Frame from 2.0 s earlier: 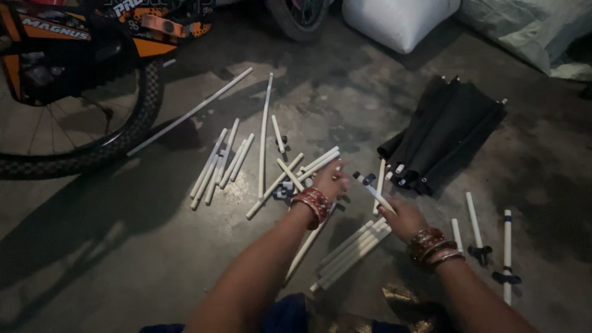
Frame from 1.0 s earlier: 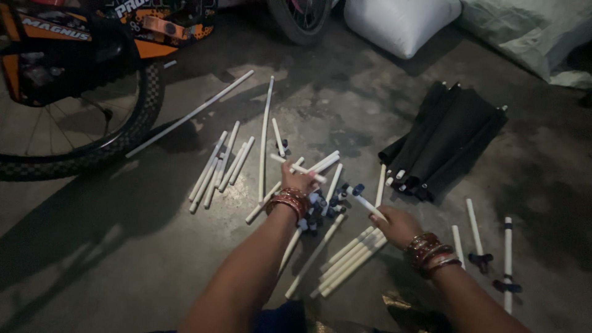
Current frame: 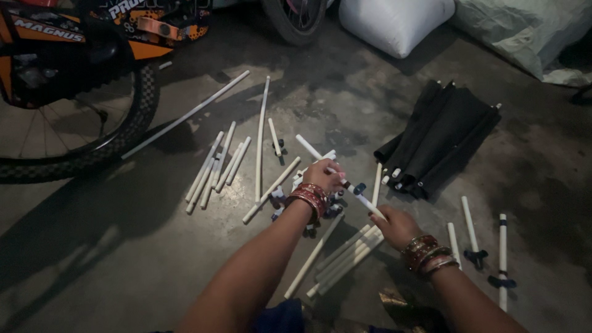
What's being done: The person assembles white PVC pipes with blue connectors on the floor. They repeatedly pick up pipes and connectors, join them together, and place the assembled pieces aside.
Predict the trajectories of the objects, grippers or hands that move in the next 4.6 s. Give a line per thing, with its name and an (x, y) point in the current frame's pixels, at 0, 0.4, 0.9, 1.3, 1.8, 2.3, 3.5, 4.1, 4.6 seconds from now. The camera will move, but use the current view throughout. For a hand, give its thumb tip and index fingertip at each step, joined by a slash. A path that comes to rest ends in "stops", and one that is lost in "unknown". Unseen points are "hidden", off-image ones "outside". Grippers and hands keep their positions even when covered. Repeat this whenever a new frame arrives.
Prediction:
white pipe with connectors: (374, 209) (375, 207) (376, 204) (381, 206) (466, 223) (527, 292) (531, 301) stops
short white pipe: (319, 157) (320, 158) (321, 156) (326, 155) (447, 155) (520, 232) (535, 240) stops
white pipe with dark connector: (470, 225) (470, 225) (470, 225) (470, 225) (470, 225) (470, 225) (407, 175) (353, 192) (378, 208)
left hand: (342, 175)/(340, 173) (342, 176)/(341, 174) (327, 157)/(305, 142) (330, 154)/(331, 153) (378, 186)/(369, 180) (375, 191)/(373, 190) (335, 175)/(334, 172) (335, 168)/(327, 164) (338, 202)/(341, 199)
right hand: (373, 217)/(373, 217) (375, 215)/(375, 213) (378, 211)/(378, 211) (380, 213)/(379, 214) (459, 227)/(469, 226) (514, 299)/(516, 306) (405, 211)/(405, 206) (378, 227)/(371, 215) (383, 221)/(379, 213)

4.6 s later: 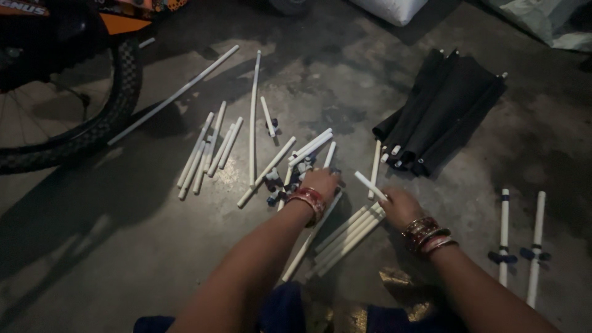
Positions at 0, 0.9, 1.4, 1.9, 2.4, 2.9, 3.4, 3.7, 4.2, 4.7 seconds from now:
white pipe with dark connector: (373, 188) (365, 187) (362, 183) (363, 183) (361, 178) (370, 180) (363, 185) (363, 187) (362, 182) (366, 180)
blue and white connector: hidden (335, 165) (343, 161) (342, 162) (343, 157) (352, 165) (340, 173) (339, 174) (340, 166) (345, 165)
short white pipe: (313, 142) (313, 142) (313, 142) (313, 142) (313, 142) (313, 142) (303, 136) (301, 139) (299, 137) (303, 137)
left hand: (334, 183)/(337, 179) (329, 164)/(335, 161) (337, 166)/(337, 159) (343, 169)/(343, 150) (345, 166)/(341, 148) (290, 157)/(287, 146) (297, 166)/(301, 162) (293, 165)/(291, 161) (327, 151)/(327, 153) (331, 148)/(330, 150)
right hand: (380, 200)/(375, 192) (372, 199)/(370, 188) (371, 197)/(369, 186) (371, 196)/(368, 185) (369, 190)/(362, 188) (378, 194)/(377, 187) (373, 197)/(371, 190) (370, 197)/(369, 188) (369, 194)/(367, 180) (377, 194)/(373, 183)

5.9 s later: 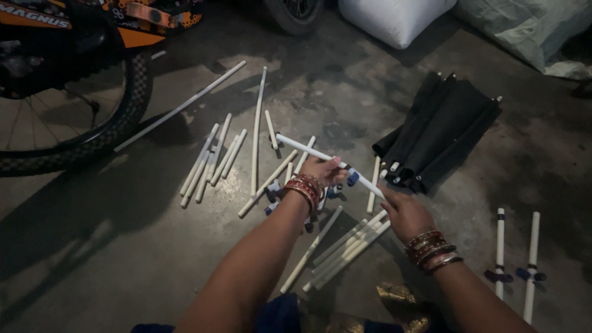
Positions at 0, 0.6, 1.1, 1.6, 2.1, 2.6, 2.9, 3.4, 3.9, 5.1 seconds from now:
white pipe with dark connector: (374, 189) (368, 191) (371, 199) (472, 210) (567, 302) (580, 324) (580, 324) (580, 324) hidden hidden
blue and white connector: (352, 174) (345, 178) (346, 181) (459, 181) (561, 276) (583, 297) (583, 297) (583, 297) hidden hidden
short white pipe: (309, 150) (310, 151) (313, 148) (455, 142) (573, 242) (583, 260) stops
white pipe with dark connector: hidden hidden hidden (427, 247) (427, 247) (427, 247) (422, 240) (380, 193) (357, 195) (357, 190)
left hand: (337, 158)/(337, 162) (322, 145)/(324, 153) (325, 147)/(327, 150) (365, 174)/(364, 177) (366, 184)/(366, 184) (365, 183)/(365, 184) (357, 178)/(356, 179) (308, 159)/(310, 158) (309, 187)/(312, 181) (328, 169)/(330, 167)
right hand: (383, 203)/(381, 193) (378, 204)/(372, 188) (374, 208)/(371, 196) (464, 226)/(470, 220) (524, 318)/(533, 321) (495, 270)/(510, 260) (426, 260)/(433, 253) (393, 211)/(395, 208) (368, 211)/(373, 207) (369, 207)/(373, 206)

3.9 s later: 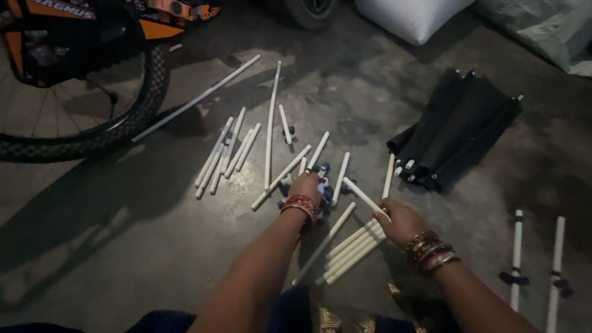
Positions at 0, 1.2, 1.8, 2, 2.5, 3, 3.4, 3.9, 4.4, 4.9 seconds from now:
blue and white connector: hidden (340, 170) (339, 171) (341, 171) (346, 168) (354, 172) stops
left hand: (316, 188)/(319, 181) (335, 170)/(338, 168) (339, 173)/(340, 163) (340, 173)/(343, 163) (348, 173)/(351, 171) (280, 165)/(280, 161) (269, 185)/(269, 182) (300, 178)/(304, 171) (304, 167)/(305, 169) (302, 174)/(301, 173)

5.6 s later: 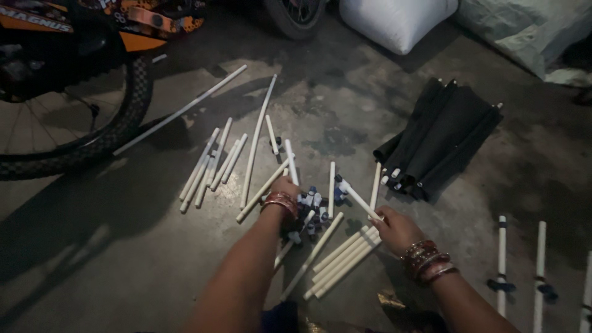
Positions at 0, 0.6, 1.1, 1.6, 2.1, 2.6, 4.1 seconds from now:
white pipe with dark connector: (364, 203) (360, 207) (362, 209) (364, 210) (381, 217) hidden hidden
blue and white connector: (342, 184) (336, 185) (337, 189) (340, 188) (366, 202) (382, 197) hidden
short white pipe: (291, 163) (300, 161) (305, 157) (311, 152) (333, 164) (350, 160) (371, 186)
left hand: (295, 184)/(294, 185) (320, 168)/(321, 170) (323, 171)/(323, 174) (331, 167)/(328, 170) (353, 179)/(351, 178) (371, 177)/(369, 176) (338, 196)/(338, 195)
right hand: (373, 221)/(374, 219) (370, 224)/(372, 218) (373, 224)/(375, 219) (374, 225)/(376, 220) (373, 220)/(382, 213) (384, 202)/(383, 189) (388, 208)/(387, 202)

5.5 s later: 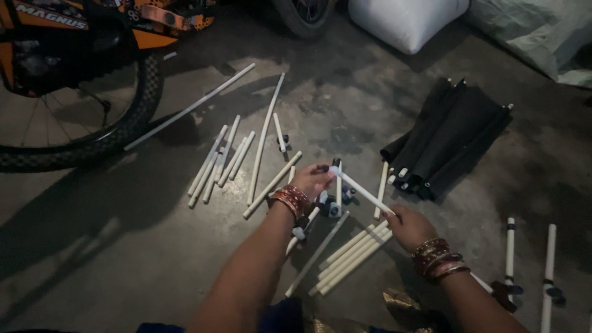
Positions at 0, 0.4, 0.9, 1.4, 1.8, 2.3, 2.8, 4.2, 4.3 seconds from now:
white pipe with dark connector: (481, 282) (479, 280) (479, 279) (478, 278) (478, 277) (454, 285) (432, 293) (395, 236) (405, 221)
blue and white connector: hidden hidden hidden hidden hidden hidden (409, 229) (411, 203) (439, 196)
short white pipe: (365, 193) (363, 197) (360, 185) (362, 188) (359, 191) (366, 195) (395, 181) (457, 153) (488, 159)
blue and white connector: (334, 169) (331, 171) (333, 160) (340, 162) (333, 171) (345, 170) (384, 148) (484, 118) (529, 134)
left hand: (328, 175)/(331, 170) (328, 168)/(333, 171) (330, 159)/(336, 163) (336, 162)/(342, 164) (333, 158)/(334, 161) (342, 160)/(346, 158) (343, 176)/(346, 167) (407, 221)/(403, 215) (402, 239)/(400, 234)
right hand: (386, 213)/(387, 215) (383, 213)/(382, 214) (384, 206)/(381, 214) (385, 204)/(377, 219) (383, 206)/(382, 217) (387, 211)/(381, 223) (406, 197)/(391, 205) (436, 178)/(436, 173) (453, 177)/(455, 172)

